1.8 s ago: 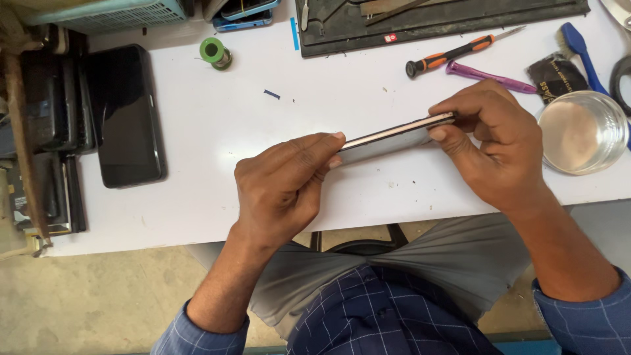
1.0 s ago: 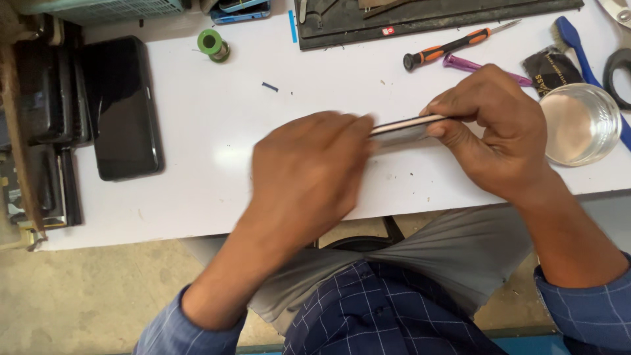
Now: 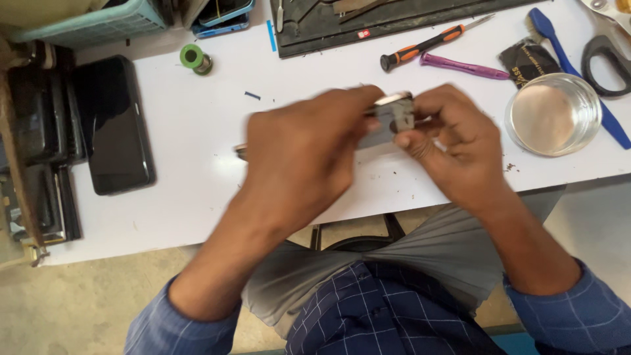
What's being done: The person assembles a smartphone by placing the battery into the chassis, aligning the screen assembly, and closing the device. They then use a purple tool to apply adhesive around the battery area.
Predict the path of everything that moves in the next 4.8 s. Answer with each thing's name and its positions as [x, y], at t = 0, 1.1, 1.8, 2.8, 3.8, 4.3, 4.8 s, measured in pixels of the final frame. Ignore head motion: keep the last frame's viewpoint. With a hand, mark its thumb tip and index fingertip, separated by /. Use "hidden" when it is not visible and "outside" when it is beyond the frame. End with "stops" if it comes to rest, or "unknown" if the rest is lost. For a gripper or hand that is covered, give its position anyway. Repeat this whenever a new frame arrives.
smartphone with cracked screen and open back: [340, 133] [326, 127] [328, 99] [307, 101] [318, 69] [326, 69] [333, 80]
left hand: [363, 122]/[377, 95] [329, 96]/[332, 72] [313, 112]/[307, 108] [299, 112]/[311, 98] [323, 117]/[321, 97] [327, 112]/[321, 89] [320, 106]/[313, 82]
right hand: [399, 139]/[402, 113] [379, 125]/[366, 118] [365, 94]/[360, 107] [334, 160]/[348, 136] [387, 109]/[388, 117] [386, 105]/[380, 109] [399, 97]/[389, 115]

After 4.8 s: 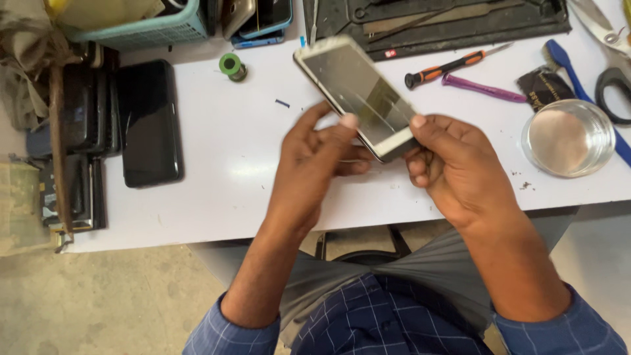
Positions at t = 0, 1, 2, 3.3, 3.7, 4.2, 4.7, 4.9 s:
smartphone with cracked screen and open back: [358, 99] [385, 141] [368, 176] [383, 112] [377, 103] [360, 103] [371, 118] [378, 124]
left hand: [345, 122]/[338, 100] [326, 137]/[331, 134] [342, 185]/[347, 188] [308, 106]/[325, 135] [304, 107]/[301, 82] [301, 107]/[288, 82] [302, 110]/[291, 95] [360, 154]/[352, 125]
right hand: [419, 118]/[408, 134] [429, 148]/[435, 119] [359, 192]/[373, 175] [434, 54]/[429, 99] [438, 52]/[422, 65] [406, 99]/[414, 64] [417, 137]/[426, 111] [416, 139]/[425, 113]

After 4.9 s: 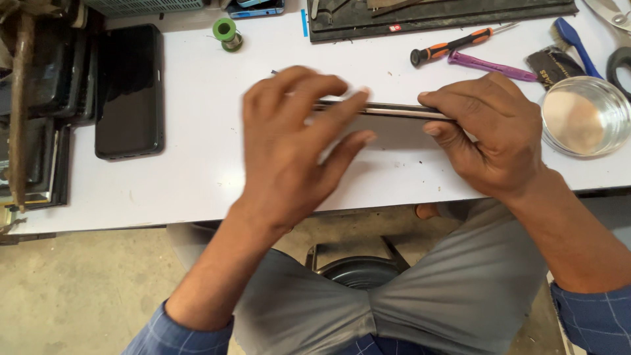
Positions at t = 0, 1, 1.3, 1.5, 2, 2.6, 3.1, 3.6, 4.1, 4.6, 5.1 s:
smartphone with cracked screen and open back: [380, 109] [396, 100] [394, 95] [393, 99] [402, 111] [357, 105] [357, 105] [357, 105] [357, 105] [357, 105] [377, 90]
purple precision screwdriver: [493, 67] [493, 67] [493, 67] [493, 67] [493, 67] [493, 67] [493, 67] [493, 67] [493, 67] [491, 71] [498, 89]
left hand: [363, 133]/[356, 100] [408, 113]/[410, 96] [410, 106]/[418, 90] [408, 110]/[416, 94] [394, 140]/[405, 118] outside outside outside outside outside [361, 99]/[349, 71]
right hand: [418, 125]/[427, 99] [422, 112]/[434, 92] [419, 106]/[435, 94] [420, 113]/[436, 96] [428, 138]/[447, 96] [338, 124]/[360, 73] [324, 108]/[339, 70] [339, 130]/[356, 110] [331, 128]/[346, 106] [488, 93]/[484, 70] [477, 78]/[478, 62]

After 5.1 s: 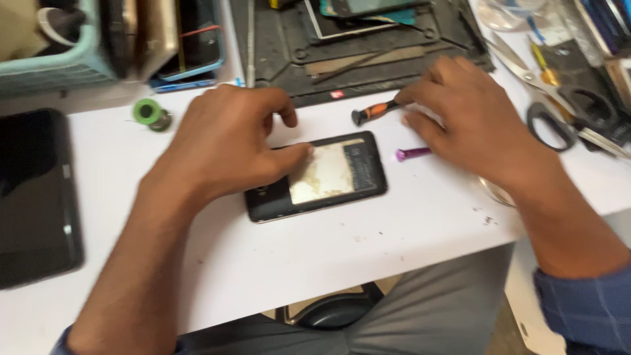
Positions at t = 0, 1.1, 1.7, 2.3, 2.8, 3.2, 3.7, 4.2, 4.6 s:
purple precision screwdriver: [422, 152] [422, 152] [492, 75] [413, 112] [458, 58] [459, 58] [448, 62] [443, 65] [454, 65]
orange and black screwdriver: [392, 105] hidden [415, 28] stops
round metal tin: [496, 189] [496, 189] [496, 189] [435, 150] [407, 120] stops
left hand: [303, 154]/[287, 124] [295, 149]/[284, 120] [295, 151]/[284, 122] [296, 174]/[286, 143] [302, 171]/[286, 144] [296, 176]/[278, 150] [295, 175]/[276, 153] [298, 173]/[281, 147] [301, 172]/[282, 147]

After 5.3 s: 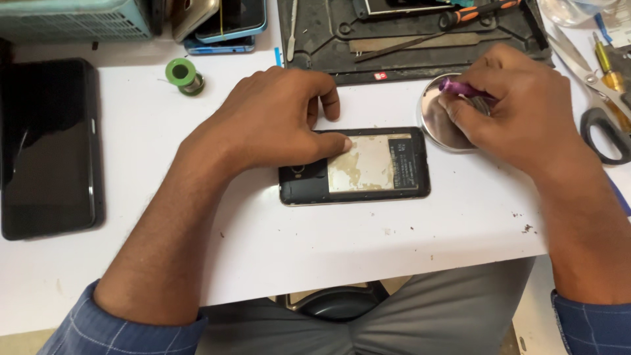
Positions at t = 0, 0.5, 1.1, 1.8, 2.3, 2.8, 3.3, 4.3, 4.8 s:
smartphone with cracked screen and open back: [354, 166] [356, 164] [363, 160] [366, 159] [365, 160] [352, 130] [351, 131] [328, 131] [328, 126]
purple precision screwdriver: [463, 90] [501, 99] [445, 206] [449, 215] [528, 140] [485, 115] [467, 126] [460, 121] [443, 113]
left hand: [338, 150]/[323, 118] [343, 160]/[327, 117] [352, 159]/[337, 115] [352, 159]/[342, 114] [388, 193]/[381, 108] [352, 173]/[353, 99] [352, 174]/[353, 97] [408, 156]/[399, 136] [418, 155]/[413, 135]
right hand: [446, 97]/[454, 80] [484, 106]/[496, 117] [432, 198]/[428, 185] [450, 195]/[432, 180] [560, 130]/[527, 143] [437, 123]/[443, 111] [422, 139]/[431, 132] [392, 129]/[438, 143] [443, 107]/[457, 92]

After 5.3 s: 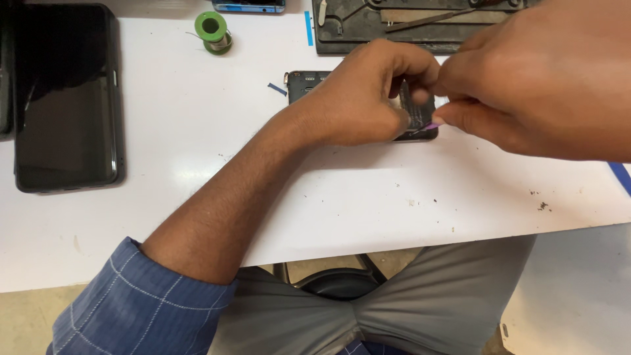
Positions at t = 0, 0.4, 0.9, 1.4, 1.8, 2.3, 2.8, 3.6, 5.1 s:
smartphone with cracked screen and open back: [363, 106] [378, 106] [377, 106] [376, 105] [379, 103] [383, 103] stops
left hand: [433, 126]/[433, 103] [402, 125]/[407, 60] [397, 129]/[393, 79] [397, 124]/[395, 80] [403, 120]/[397, 80] [409, 121]/[401, 82] [412, 124]/[402, 81] stops
right hand: [453, 119]/[455, 101] [458, 127]/[452, 112] [463, 121]/[472, 107] [468, 122]/[477, 124] [474, 120]/[480, 124] [469, 116]/[470, 118] [465, 129]/[464, 122] [470, 113]/[465, 117] [469, 119]/[472, 114]

